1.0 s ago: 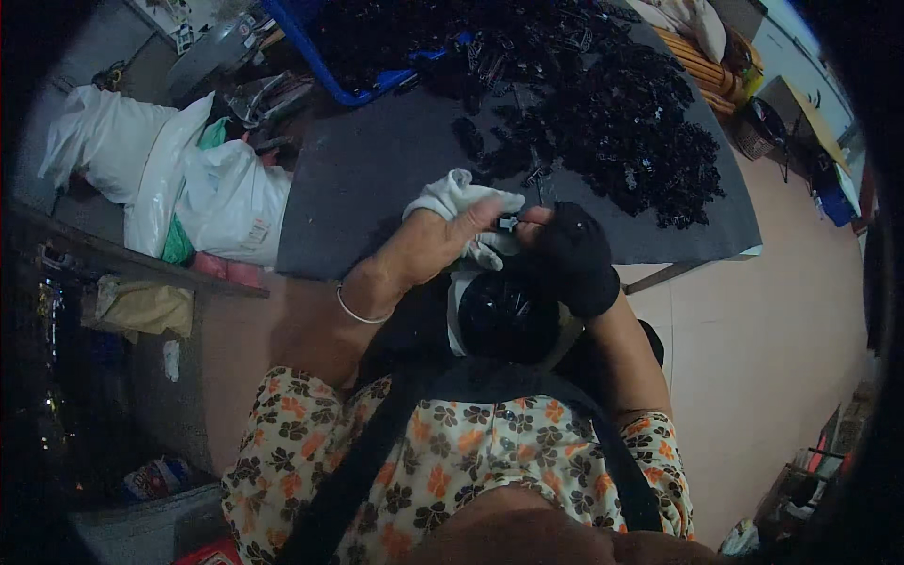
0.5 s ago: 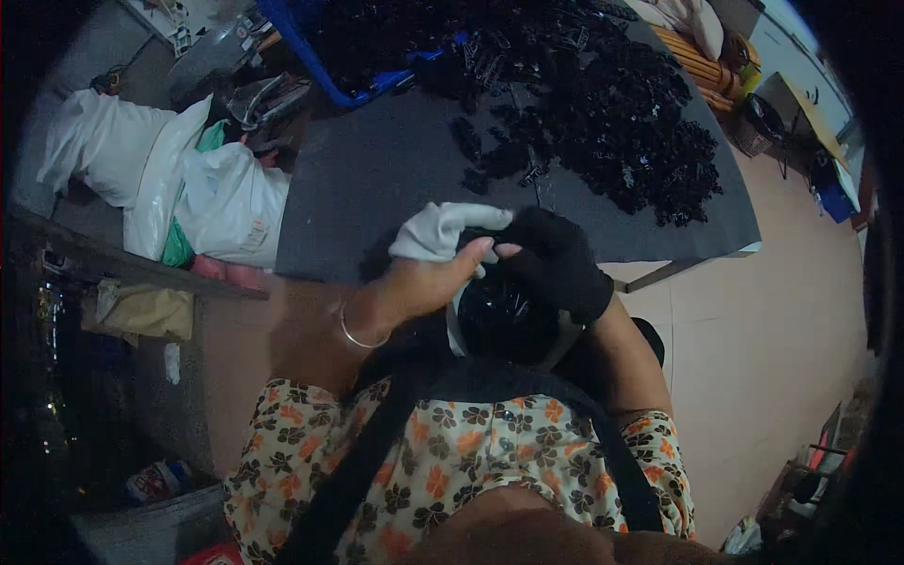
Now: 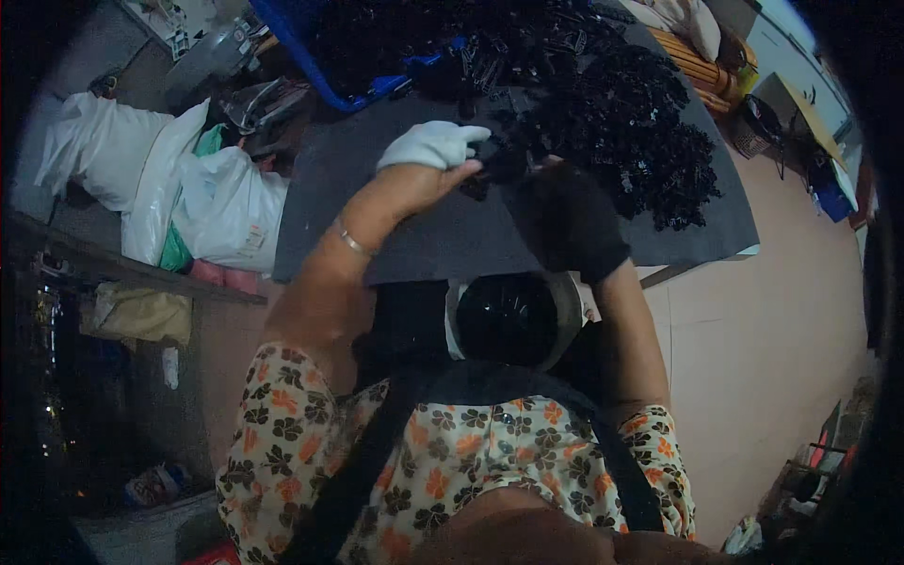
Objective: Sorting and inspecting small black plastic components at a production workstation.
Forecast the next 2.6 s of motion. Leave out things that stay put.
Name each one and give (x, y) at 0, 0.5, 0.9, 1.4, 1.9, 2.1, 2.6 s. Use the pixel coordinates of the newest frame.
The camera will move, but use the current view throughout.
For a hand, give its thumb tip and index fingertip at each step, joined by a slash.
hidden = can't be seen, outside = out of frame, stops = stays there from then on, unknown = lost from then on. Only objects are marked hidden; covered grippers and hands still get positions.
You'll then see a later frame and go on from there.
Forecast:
black plastic component: (470, 144) (446, 141) (494, 200) (497, 209) (494, 224) (491, 241) hidden
left hand: (480, 160)/(483, 131) (439, 150)/(446, 143) (485, 210)/(498, 185) (496, 218)/(505, 193) (486, 236)/(499, 208) (492, 254)/(504, 217) (466, 101)/(463, 63)
right hand: (532, 198)/(538, 182) (525, 202)/(534, 195) (522, 227)/(520, 209) (531, 218)/(535, 208) (512, 223)/(525, 207) (507, 252)/(516, 229) (541, 204)/(554, 179)

